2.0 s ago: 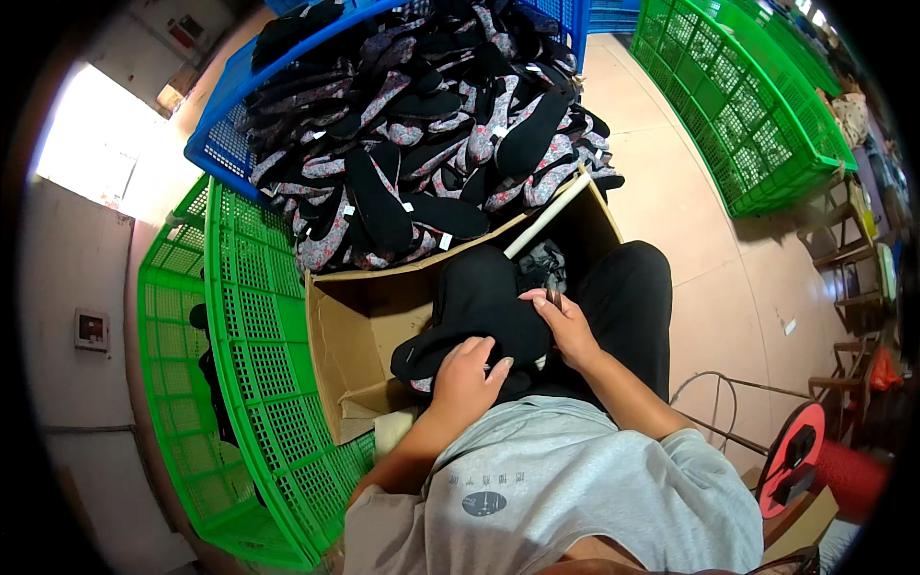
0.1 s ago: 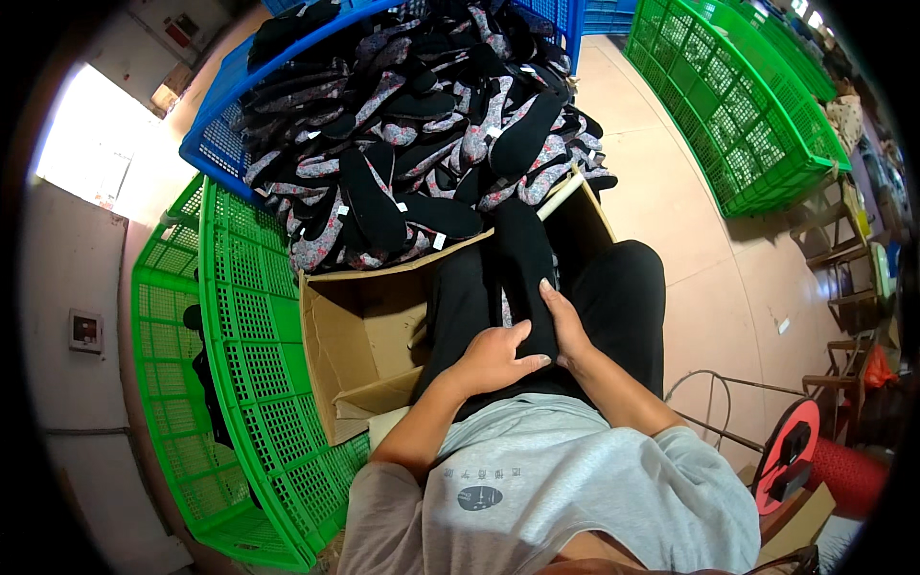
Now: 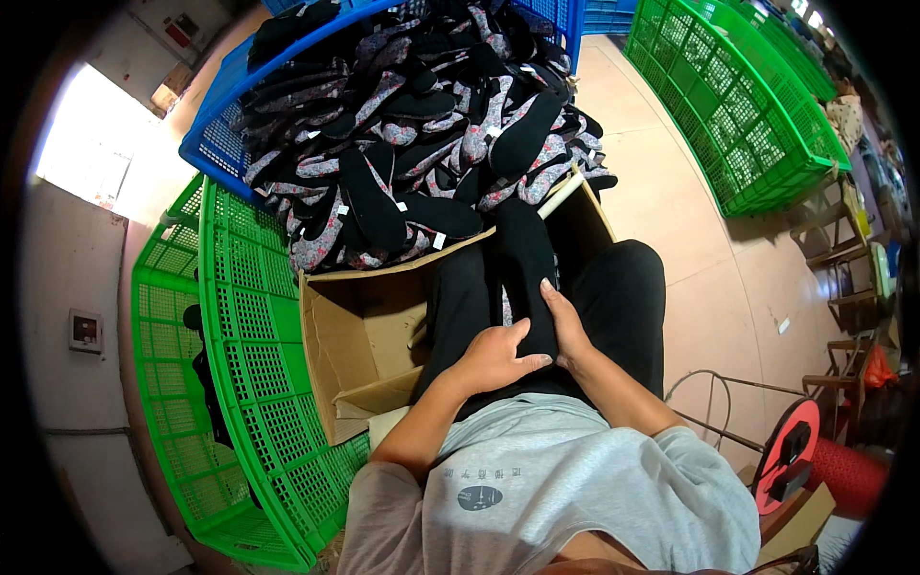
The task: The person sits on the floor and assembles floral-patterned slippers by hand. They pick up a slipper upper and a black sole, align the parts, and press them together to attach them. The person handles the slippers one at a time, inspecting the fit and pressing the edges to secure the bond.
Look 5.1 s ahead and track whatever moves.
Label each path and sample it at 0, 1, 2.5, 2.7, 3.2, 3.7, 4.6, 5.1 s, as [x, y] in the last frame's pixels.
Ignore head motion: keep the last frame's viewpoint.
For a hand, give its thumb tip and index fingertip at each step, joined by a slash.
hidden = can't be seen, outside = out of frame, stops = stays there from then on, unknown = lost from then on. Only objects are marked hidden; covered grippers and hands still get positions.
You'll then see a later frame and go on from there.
black slipper with floral lining: [525, 280] [499, 331] [491, 293] [490, 285] [321, 261] [198, 366] stops
floral slipper with black sole: [372, 201] [372, 201] [372, 201] [372, 201] [372, 201] [372, 201] [381, 200] [473, 353]
small thread snips: hidden hidden [564, 314] [569, 290] [559, 291] [540, 302] [543, 294] [540, 290]
left hand: [544, 361]/[522, 347] [436, 277]/[454, 244] [436, 302]/[431, 290] [448, 302]/[440, 290] [308, 309]/[295, 298] [337, 273]/[324, 266] [383, 244]/[369, 240] [442, 427]/[455, 425]
right hand: [545, 281]/[526, 287] [521, 318]/[493, 351] [584, 268]/[565, 280] [552, 281]/[551, 289] [540, 295]/[541, 300] [532, 299]/[532, 304] [534, 296]/[528, 300] [525, 294]/[522, 287]

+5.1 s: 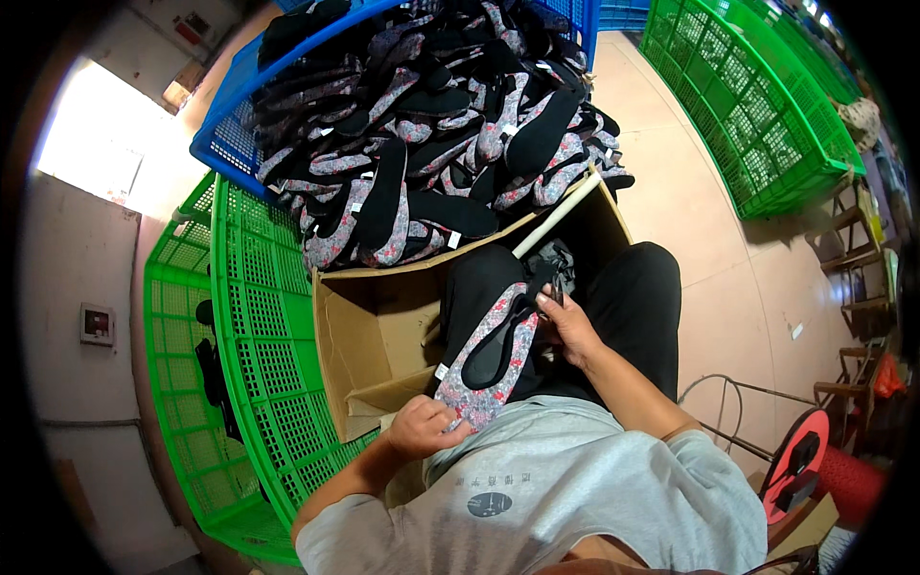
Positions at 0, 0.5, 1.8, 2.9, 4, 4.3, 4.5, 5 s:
floral slipper with black sole: [486, 356] [483, 372] stops
small thread snips: [555, 293] [552, 306] [580, 283] [546, 309] stops
left hand: [453, 429]/[467, 428] [479, 341]/[482, 324] [535, 316]/[529, 310] [534, 295]/[532, 302] stops
right hand: [540, 297]/[537, 290] [530, 317]/[535, 307] [554, 293]/[554, 296] [550, 316]/[548, 325] [542, 310]/[545, 321] stops

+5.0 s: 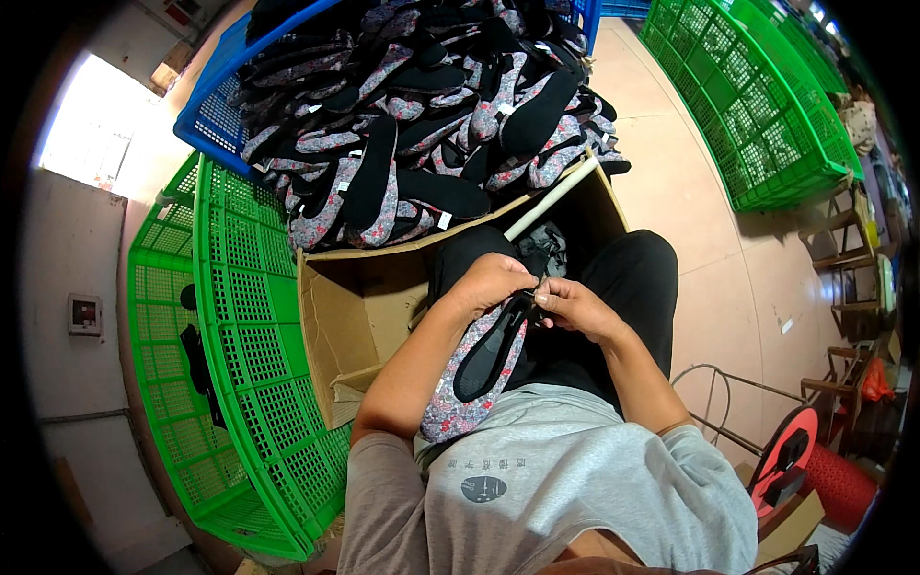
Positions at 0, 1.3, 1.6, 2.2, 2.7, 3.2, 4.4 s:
small thread snips: [538, 290] [536, 313] [531, 317] [528, 321] [521, 317] [515, 314] [538, 297]
left hand: [535, 280]/[530, 287] [518, 320]/[509, 310] [510, 315]/[506, 311] [503, 321]/[500, 320] [496, 328]/[494, 326] [494, 330]/[493, 328] [454, 291]/[465, 273]
right hand: [536, 294]/[543, 306] [547, 309]/[541, 318] [543, 318]/[537, 325] [543, 318]/[536, 332] [531, 316]/[524, 332] [523, 312]/[514, 329] [549, 296]/[532, 301]

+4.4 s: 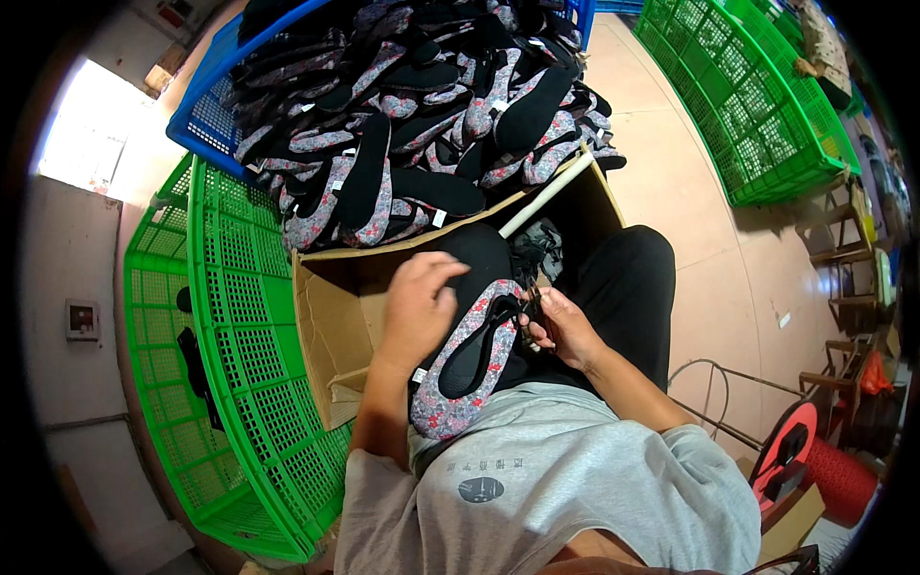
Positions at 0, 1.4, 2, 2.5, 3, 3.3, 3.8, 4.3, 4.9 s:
small thread snips: [533, 295] [509, 309] [508, 308] [525, 287] [522, 292] [516, 294] [518, 294] [521, 288] [528, 315]
left hand: [448, 290]/[459, 271] [486, 303]/[489, 292] [489, 302]/[490, 293] [488, 302]/[493, 288] [488, 310]/[486, 259] [484, 305]/[483, 271] [482, 311]/[484, 303] [484, 314]/[492, 307] [484, 315]/[493, 308]
right hand: [545, 293]/[527, 298] [511, 324]/[510, 306] [513, 321]/[509, 307] [533, 295]/[521, 291] [503, 312]/[521, 274] [504, 315]/[515, 271] [508, 311]/[512, 281] [510, 309]/[510, 278] [524, 334]/[522, 299]

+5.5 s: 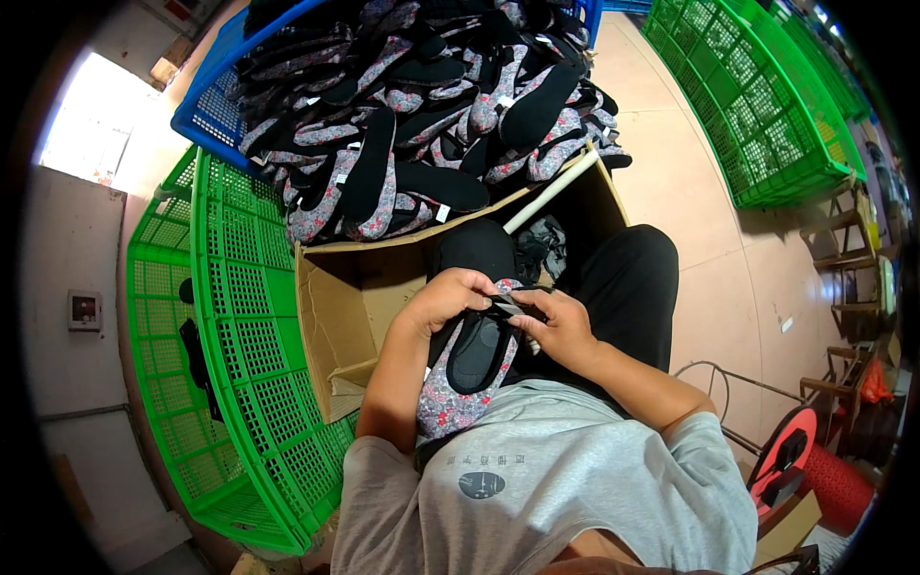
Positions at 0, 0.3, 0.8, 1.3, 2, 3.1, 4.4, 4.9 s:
left hand: [487, 307]/[496, 298] [488, 304]/[497, 298] [487, 303]/[497, 295] [488, 304]/[496, 295] [499, 307]/[496, 300] [515, 316]/[515, 306] stops
right hand: [514, 322]/[518, 298] [516, 321]/[518, 299] [515, 319]/[516, 295] [514, 314]/[513, 295] [501, 309]/[517, 274] [510, 303]/[511, 284] [502, 302]/[507, 282] [502, 303]/[506, 282]

